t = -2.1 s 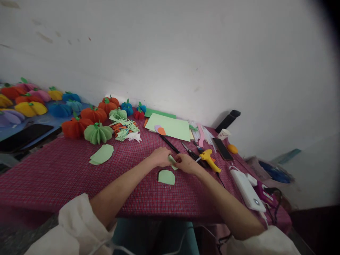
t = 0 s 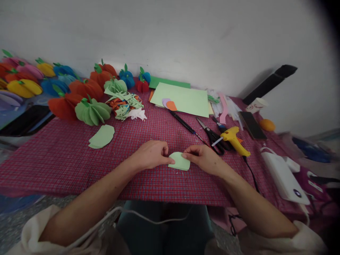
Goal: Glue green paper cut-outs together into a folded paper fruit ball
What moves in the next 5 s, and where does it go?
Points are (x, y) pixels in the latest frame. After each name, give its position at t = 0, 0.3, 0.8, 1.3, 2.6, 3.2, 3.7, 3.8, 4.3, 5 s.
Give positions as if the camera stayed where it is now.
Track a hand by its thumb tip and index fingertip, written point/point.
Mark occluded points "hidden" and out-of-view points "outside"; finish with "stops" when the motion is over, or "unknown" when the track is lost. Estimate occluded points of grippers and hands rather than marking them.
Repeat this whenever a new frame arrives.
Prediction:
left hand: (174, 161)/(165, 157) (173, 162)/(166, 157) (173, 162)/(166, 156) (172, 162)/(166, 156) (172, 160)/(169, 148) (184, 188)/(179, 166) (174, 163)/(176, 162) (173, 164)/(175, 162) (173, 166)/(178, 161) (186, 201)/(182, 166)
right hand: (183, 155)/(183, 160) (183, 155)/(182, 159) (183, 155)/(183, 159) (182, 155)/(182, 159) (184, 164)/(183, 147) (185, 164)/(185, 147) (185, 164)/(181, 163) (185, 164)/(181, 164) (186, 165)/(180, 160) (186, 190)/(179, 168)

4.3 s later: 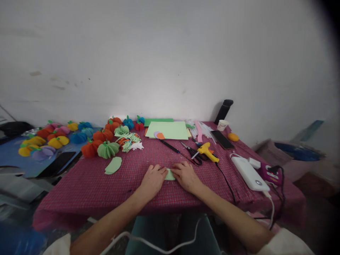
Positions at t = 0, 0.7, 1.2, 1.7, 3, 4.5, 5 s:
glued stack of light green paper cut-outs: (169, 175) (168, 174) (168, 172) (168, 175) (166, 177) (161, 141) (142, 134)
left hand: (164, 176)/(168, 173) (174, 196)/(170, 175) (173, 199)/(170, 175) (173, 192)/(170, 170) (167, 183)/(164, 166) (159, 141)/(160, 145) (142, 137)/(143, 139)
right hand: (173, 174)/(169, 172) (174, 190)/(168, 176) (173, 192)/(167, 177) (172, 189)/(166, 171) (172, 178)/(169, 170) (162, 148)/(159, 143) (161, 156)/(160, 158)

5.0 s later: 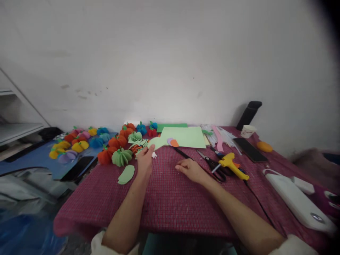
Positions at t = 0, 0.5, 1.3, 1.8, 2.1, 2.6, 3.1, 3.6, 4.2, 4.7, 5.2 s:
glued stack of light green paper cut-outs: (155, 143) (151, 143) (151, 143) (151, 144) (152, 144) (153, 146) (153, 159) (153, 178) (176, 165) stops
left hand: (156, 146)/(156, 148) (150, 146)/(151, 149) (149, 145)/(150, 150) stops
right hand: (176, 168)/(175, 170) (194, 212)/(191, 218) (164, 180)/(168, 167) (164, 188)/(163, 176) (161, 227)/(159, 203) (163, 211)/(165, 189) (149, 208)/(150, 188) (156, 182)/(163, 186) (178, 170)/(180, 175) stops

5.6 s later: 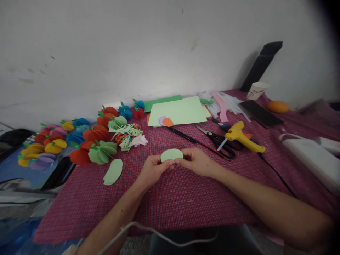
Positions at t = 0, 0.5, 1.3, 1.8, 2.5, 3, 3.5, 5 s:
glued stack of light green paper cut-outs: (172, 155) (174, 153) (176, 155) (175, 156) (174, 163) (175, 168) (175, 170) (177, 162)
left hand: (174, 161)/(174, 167) (172, 159)/(174, 166) (174, 161)/(176, 167) (174, 162)/(173, 167) (171, 160)/(173, 160) (173, 161)/(173, 162) (174, 163)/(173, 164) (172, 162)/(172, 166)

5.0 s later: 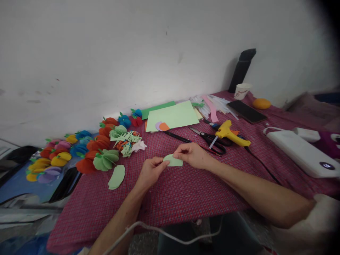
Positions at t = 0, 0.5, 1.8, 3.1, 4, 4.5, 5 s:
glued stack of light green paper cut-outs: (173, 161) (177, 162) (180, 166) (172, 161) (168, 160) stops
right hand: (175, 156)/(175, 159) (174, 156)/(174, 159) (173, 162)/(171, 162) (174, 159)/(175, 163) (173, 165)/(179, 171) (172, 165)/(173, 168) (172, 165)/(175, 170)

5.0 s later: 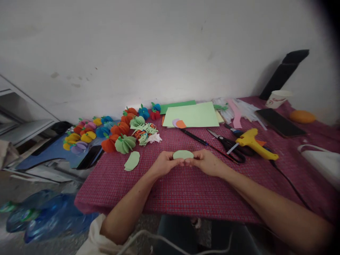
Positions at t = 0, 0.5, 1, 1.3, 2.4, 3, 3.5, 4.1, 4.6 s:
glued stack of light green paper cut-outs: (183, 155) (183, 154) (183, 155) (181, 155) (183, 158) (183, 164) (182, 162) (183, 154) (183, 156)
left hand: (183, 160)/(183, 165) (184, 161)/(184, 162) (184, 160)/(183, 163) (182, 160)/(180, 163) (180, 156)/(182, 158) (181, 158)/(183, 160) (183, 158)/(182, 161) (181, 158)/(182, 162) (184, 162)/(184, 166)

